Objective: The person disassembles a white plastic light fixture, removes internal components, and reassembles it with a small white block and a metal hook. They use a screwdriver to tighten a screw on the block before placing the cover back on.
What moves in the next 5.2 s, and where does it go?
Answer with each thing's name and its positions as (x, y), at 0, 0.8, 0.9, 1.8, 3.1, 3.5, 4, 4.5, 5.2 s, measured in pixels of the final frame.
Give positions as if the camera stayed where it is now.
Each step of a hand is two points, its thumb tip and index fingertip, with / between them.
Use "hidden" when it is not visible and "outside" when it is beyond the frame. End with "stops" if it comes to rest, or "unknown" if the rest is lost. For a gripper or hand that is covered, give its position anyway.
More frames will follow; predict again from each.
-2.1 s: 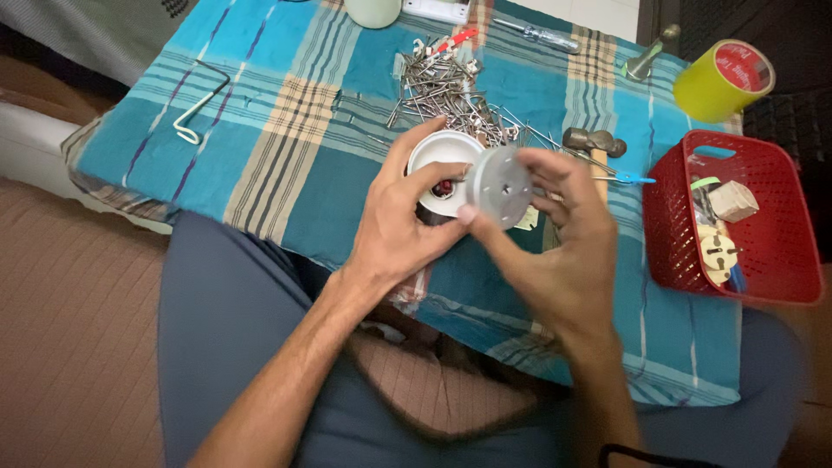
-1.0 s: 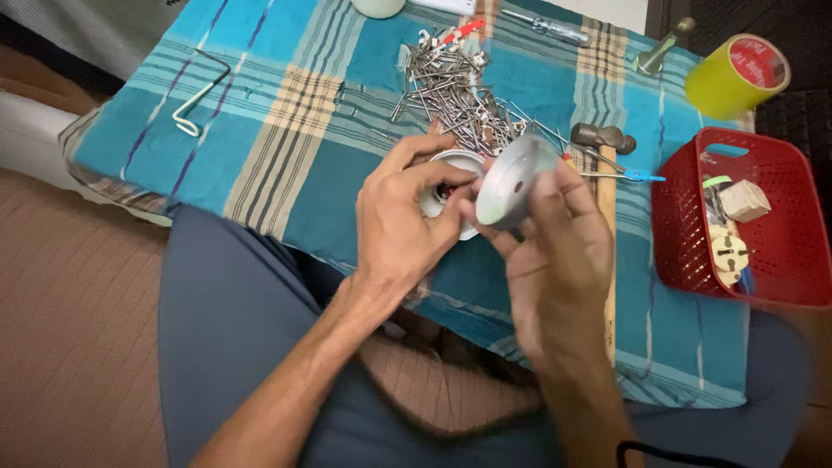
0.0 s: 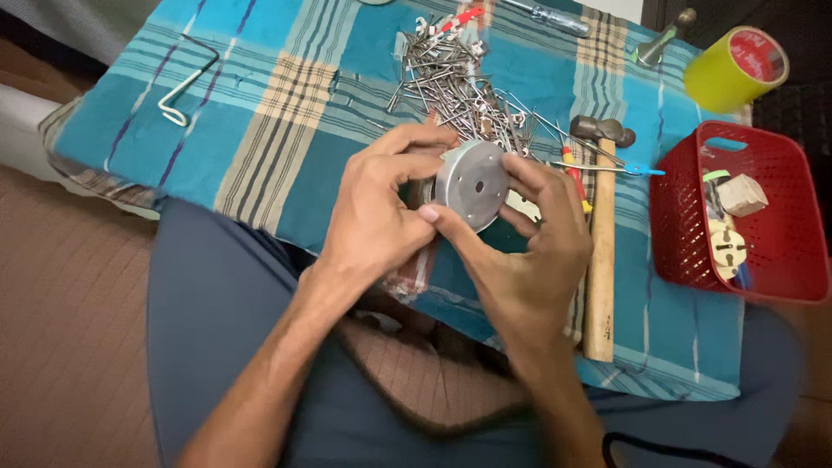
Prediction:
round metal disc with holes: (473, 186) (471, 181) (470, 179) (463, 188) (466, 190) (461, 187) (463, 184) (457, 169) (458, 168)
left hand: (441, 202)/(459, 160) (444, 204)/(452, 177) (442, 204)/(450, 181) (441, 204)/(461, 178) (443, 215)/(460, 197) (459, 207)/(457, 189) (451, 208)/(450, 186) (456, 184)/(451, 163) (451, 183)/(461, 159)
right hand: (433, 211)/(499, 154) (438, 208)/(487, 175) (436, 209)/(488, 171) (431, 223)/(479, 180) (475, 205)/(478, 190) (469, 205)/(477, 195) (469, 204)/(477, 191) (474, 181)/(479, 170) (473, 171)/(481, 164)

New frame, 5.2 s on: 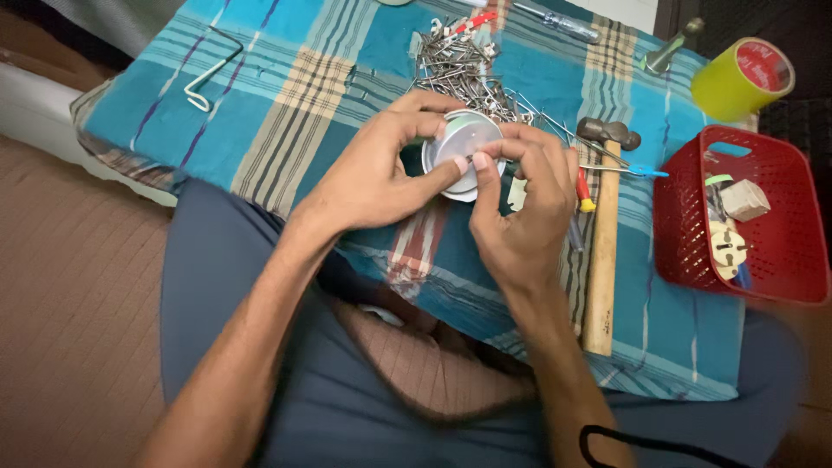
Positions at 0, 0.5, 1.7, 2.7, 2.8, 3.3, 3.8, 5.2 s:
white plastic bulb housing: (462, 160) (461, 154) (468, 164) (462, 180) (461, 181) (484, 154) (479, 164) (465, 148)
round metal disc with holes: (467, 153) (467, 150) (472, 164) (464, 178) (462, 179) (485, 153) (478, 165) (467, 146)
left hand: (459, 167)/(469, 145) (465, 179)/(476, 140) (457, 151)/(457, 115) (469, 144)/(482, 133) (466, 144)/(479, 132) (462, 159)/(475, 113) (451, 172)/(458, 116) (488, 199)/(459, 109)
right hand: (481, 157)/(489, 150) (482, 155)/(490, 149) (473, 176)/(494, 161) (489, 160)/(480, 144) (485, 163)/(480, 141) (504, 160)/(494, 139) (464, 199)/(487, 138) (528, 219)/(546, 153)

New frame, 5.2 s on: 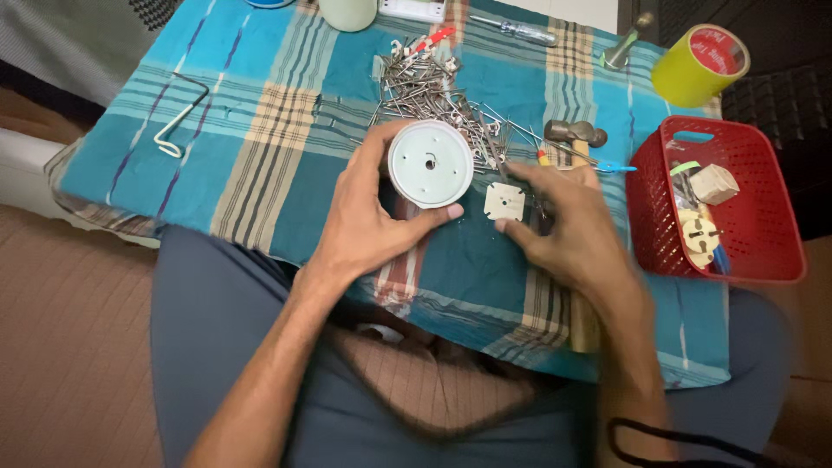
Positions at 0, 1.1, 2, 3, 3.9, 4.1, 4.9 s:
white plastic bulb housing: (429, 165) (445, 179) (446, 183) (450, 186) (447, 184) (449, 184) (454, 181)
round metal disc with holes: (430, 164) (451, 177) (451, 182) (457, 186) stops
small white square plate: (504, 202) (460, 186) (462, 175) (463, 176) (465, 183) (467, 182) (499, 176)
left hand: (457, 212)/(418, 130) (456, 229)/(431, 133) (457, 232)/(432, 135) (455, 234)/(451, 162) (456, 228)/(438, 151) (455, 227)/(443, 162) (462, 234)/(458, 168)
right hand: (501, 225)/(508, 161) (449, 221)/(492, 121) (445, 206)/(506, 111) (462, 190)/(472, 156) (471, 189)/(477, 181) (467, 194)/(473, 170) (503, 175)/(512, 139)

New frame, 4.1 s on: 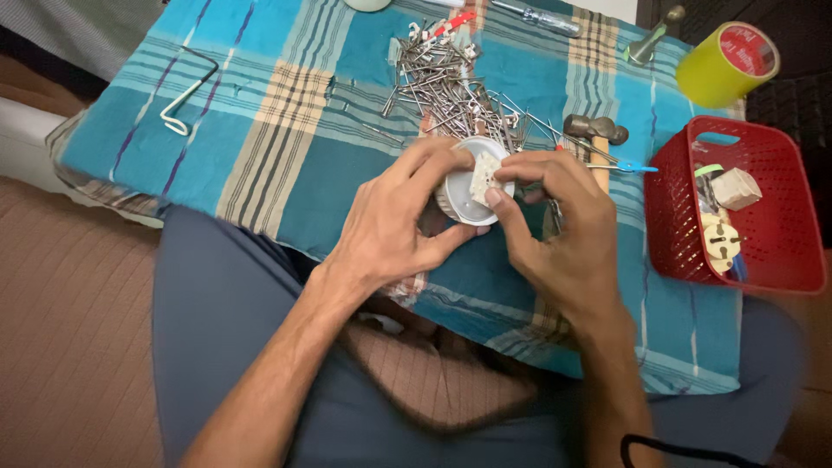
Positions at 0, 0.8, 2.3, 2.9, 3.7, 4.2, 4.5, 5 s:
white plastic bulb housing: (472, 182) (478, 179) (472, 192) (461, 196) (461, 192) (454, 187) stops
round metal disc with holes: (477, 182) (483, 179) (477, 192) (464, 196) (462, 192) (454, 187) stops
small white square plate: (487, 179) (522, 173) (525, 203) (530, 203) (519, 204) (511, 179) (490, 173) (486, 174)
left hand: (475, 227)/(467, 159) (482, 234)/(484, 166) (481, 199)/(477, 173) (469, 191)/(469, 183) (471, 191)/(469, 180) (461, 181)/(456, 171) (461, 185)/(460, 166) (459, 189)/(462, 164)
right hand: (491, 193)/(499, 168) (529, 175)/(540, 137) (492, 183)/(498, 187) (499, 198)/(499, 168) (484, 192)/(493, 185) (517, 183)/(528, 140) (489, 192)/(506, 142) (479, 204)/(502, 138)

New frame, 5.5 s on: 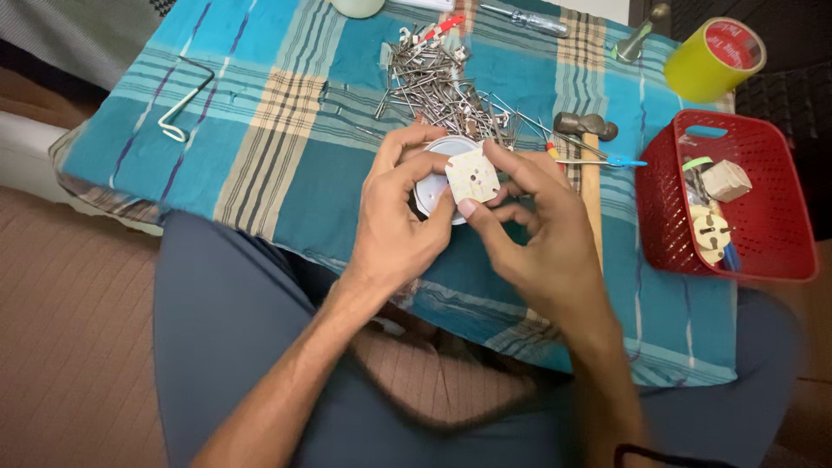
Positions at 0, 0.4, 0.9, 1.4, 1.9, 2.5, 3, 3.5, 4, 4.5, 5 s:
round metal disc with holes: (450, 181) (445, 180) (444, 179) (445, 181) (449, 182) (461, 195) (456, 186) (453, 182) (456, 182) (452, 178) (456, 192)
small white square plate: (472, 178) (468, 177) (467, 176) (468, 177) (468, 182) (468, 188) (459, 185) (456, 182) (458, 182) (456, 178) (459, 191)
left hand: (449, 192)/(454, 168) (445, 188)/(451, 166) (443, 187)/(448, 170) (449, 189)/(451, 174) (450, 190)/(456, 173) (464, 209)/(468, 151) (450, 205)/(455, 162) (456, 196)/(458, 160) (461, 187)/(458, 161) (448, 171)/(441, 159) (452, 185)/(440, 152)
right hand: (466, 208)/(481, 143) (459, 207)/(479, 142) (460, 206)/(484, 147) (473, 185)/(476, 170) (474, 183)/(479, 176) (483, 181)/(488, 178) (481, 180)/(488, 173) (484, 178)/(485, 173) (475, 184)/(482, 174) (473, 183)/(481, 175) (484, 183)/(487, 171)

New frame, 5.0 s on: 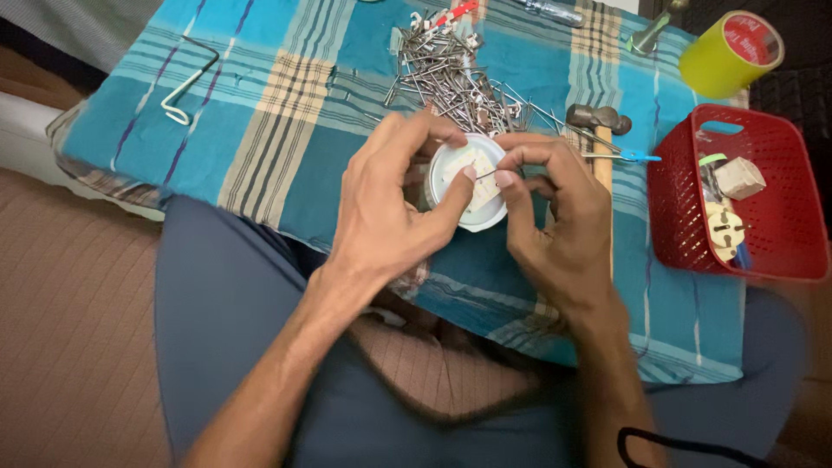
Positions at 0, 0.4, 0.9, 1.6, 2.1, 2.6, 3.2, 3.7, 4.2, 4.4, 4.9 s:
small white square plate: (473, 181) (471, 191) (473, 174) (475, 174) (474, 173) (482, 178) (482, 175) (472, 164) (470, 171) stops
left hand: (466, 174)/(454, 140) (462, 182)/(459, 147) (463, 167)/(446, 133) (468, 170)/(447, 140) (469, 169)/(447, 140) (478, 174)/(456, 144) (479, 174)/(456, 145) (456, 160)/(437, 137) (458, 165)/(439, 139) (458, 167)/(440, 140) (466, 168)/(445, 139)
right hand: (499, 174)/(502, 161) (490, 181)/(499, 166) (491, 184)/(496, 176) (481, 185)/(488, 175) (489, 182)/(494, 160) (498, 181)/(501, 161) (496, 187)/(499, 171) (480, 190)/(477, 159) (482, 190)/(483, 153) (485, 184)/(485, 157) (496, 180)/(503, 174)

